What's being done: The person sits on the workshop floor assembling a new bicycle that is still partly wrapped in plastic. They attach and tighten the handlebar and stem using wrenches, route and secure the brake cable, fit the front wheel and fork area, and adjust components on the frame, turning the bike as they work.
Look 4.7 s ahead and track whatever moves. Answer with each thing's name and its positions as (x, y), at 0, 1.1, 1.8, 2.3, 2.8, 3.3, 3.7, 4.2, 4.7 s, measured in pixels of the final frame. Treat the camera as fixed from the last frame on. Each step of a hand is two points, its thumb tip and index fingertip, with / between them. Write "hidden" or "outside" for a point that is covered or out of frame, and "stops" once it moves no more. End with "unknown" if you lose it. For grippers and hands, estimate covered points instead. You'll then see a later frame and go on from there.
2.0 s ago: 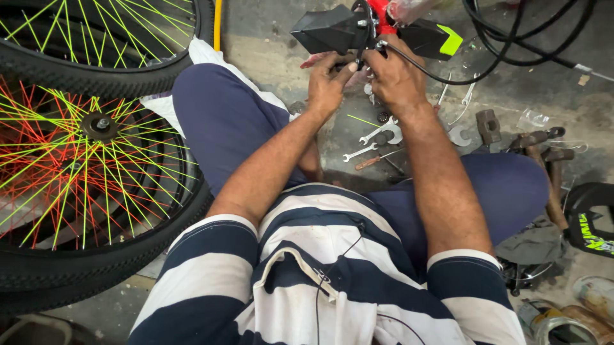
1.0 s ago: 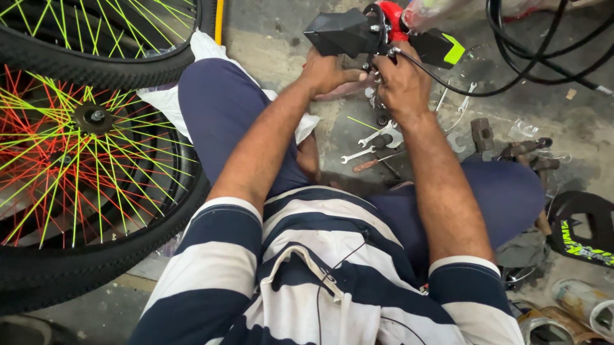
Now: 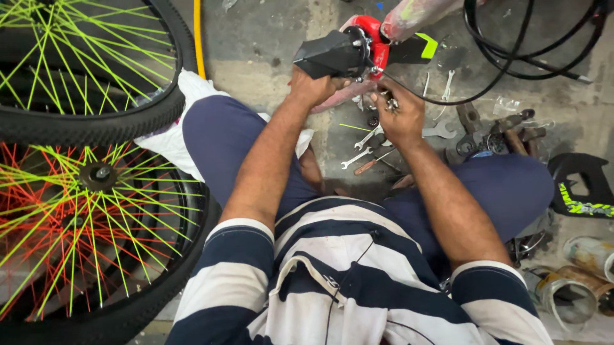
red bicycle frame with fork and handlebar: (413, 17) outside outside outside (429, 1) stops
black brake cable: (485, 90) (496, 47) (542, 43) (524, 38) (480, 72) stops
left hand: (348, 84)/(343, 57) (349, 65)/(347, 37) (348, 70)/(346, 39) (347, 68)/(343, 41) (348, 79)/(344, 49) (350, 83)/(345, 50) (352, 82)/(345, 49) (350, 84)/(343, 45) (350, 87)/(343, 48)
right hand: (376, 95)/(381, 80) (414, 71)/(433, 53) (423, 59)/(433, 39) (411, 72)/(413, 66) (359, 85)/(362, 74) (351, 83)/(356, 69) (351, 81)/(356, 72) (350, 80)/(358, 73) (356, 104)/(359, 91)

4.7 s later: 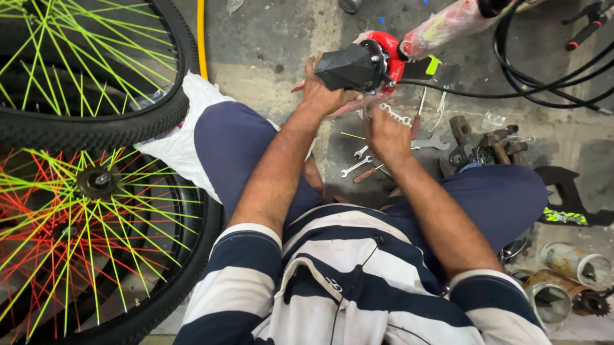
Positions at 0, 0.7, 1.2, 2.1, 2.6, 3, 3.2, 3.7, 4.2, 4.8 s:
red bicycle frame with fork and handlebar: (439, 29) (436, 33) (438, 32) (440, 29) (440, 29) (440, 29) (439, 30) (440, 28) (442, 26) (471, 11)
small silver wrench: hidden (380, 101) (372, 106) (370, 101) (374, 103) (382, 100) (378, 100) (381, 99) (376, 111) (385, 56)
right hand: (367, 118)/(371, 106) (382, 103)/(384, 97) (371, 114)/(375, 107) (364, 108)/(372, 106) (364, 99)/(371, 90) (386, 105)/(387, 103) (376, 103)/(378, 101) (388, 104)/(389, 103) (376, 119)/(378, 110) (402, 58)/(396, 44)

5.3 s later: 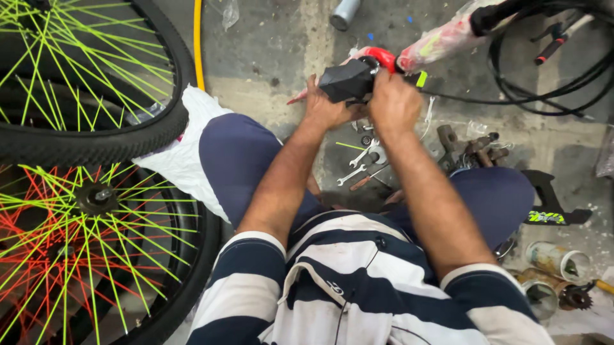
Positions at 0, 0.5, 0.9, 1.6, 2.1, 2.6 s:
red bicycle frame with fork and handlebar: (439, 40) (453, 30) (450, 36) (443, 29) (472, 16) outside
left hand: (365, 111)/(358, 78) (362, 110)/(357, 81) (366, 109)/(359, 79) (362, 102)/(355, 75) (343, 123)/(329, 99) outside
right hand: (384, 82)/(385, 78) (396, 75)/(392, 64) (394, 76)/(394, 66) (379, 99)/(381, 97) (372, 176)/(367, 166) (488, 75)/(485, 76)

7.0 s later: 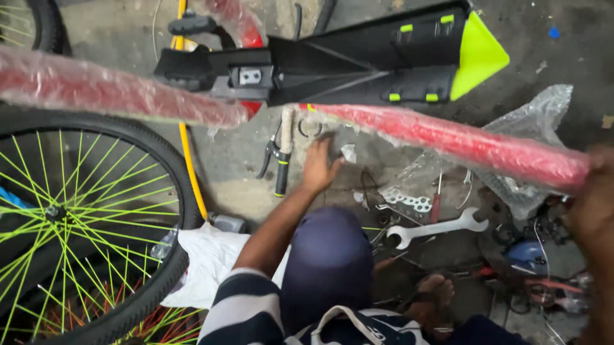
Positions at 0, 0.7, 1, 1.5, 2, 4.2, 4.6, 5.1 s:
red bicycle frame with fork and handlebar: (422, 132) (492, 163) (500, 174) (444, 123) (424, 114) hidden (461, 122) (465, 129)
grey bottle with black cap: hidden (337, 11) (341, 11) (347, 166) (270, 239) (217, 238) stops
left hand: (340, 156)/(325, 136) (353, 71)/(327, 52) (350, 42)/(323, 28) (346, 181)/(332, 165) (280, 233)/(260, 223) (300, 86)/(297, 79) (293, 88)/(286, 73) (291, 91)/(288, 87)
right hand: (563, 186)/(583, 179) (587, 184)/(604, 190) (595, 193)/(611, 200) (606, 152)/(595, 154) (545, 167)/(605, 136) unknown

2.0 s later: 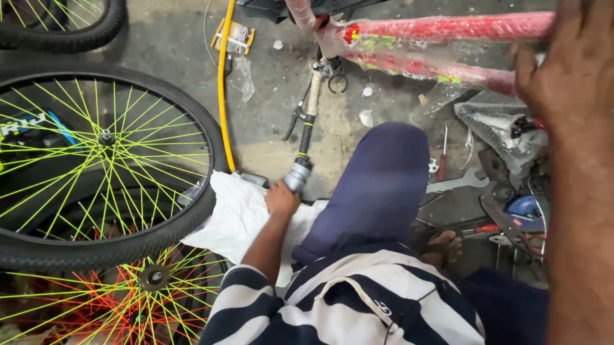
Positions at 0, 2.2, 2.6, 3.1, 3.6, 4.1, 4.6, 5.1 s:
red bicycle frame with fork and handlebar: (441, 34) hidden (469, 41) (474, 28) (493, 25) (497, 22) stops
grey bottle with black cap: (297, 175) (254, 163) stops
left hand: (298, 193)/(280, 183) (328, 56)/(324, 53) (322, 55)/(317, 45) (321, 58)/(317, 59) (330, 44)/(326, 46) (325, 56)/(317, 60) (326, 58)/(319, 56) (309, 48)/(303, 49)

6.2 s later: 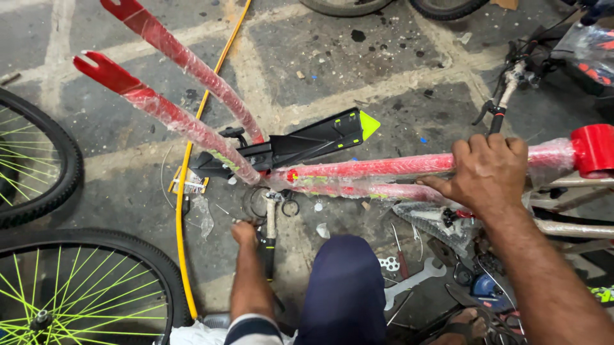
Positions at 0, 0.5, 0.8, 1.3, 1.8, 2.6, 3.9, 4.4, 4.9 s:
red bicycle frame with fork and handlebar: (393, 169) (392, 170) (392, 170) (395, 169) (396, 170) (398, 170) hidden hidden (360, 176)
long coiled black brake cable: (254, 203) (253, 197) (253, 197) (251, 194) (254, 190) (258, 192) (226, 224) (219, 241) (267, 290)
left hand: (241, 207)/(247, 209) (268, 195)/(265, 191) (266, 195)/(266, 189) (257, 193)/(249, 192) (271, 193)/(254, 191) (263, 194)/(248, 186) (193, 237)/(189, 235) (185, 242)/(157, 240) (253, 270)/(246, 263)

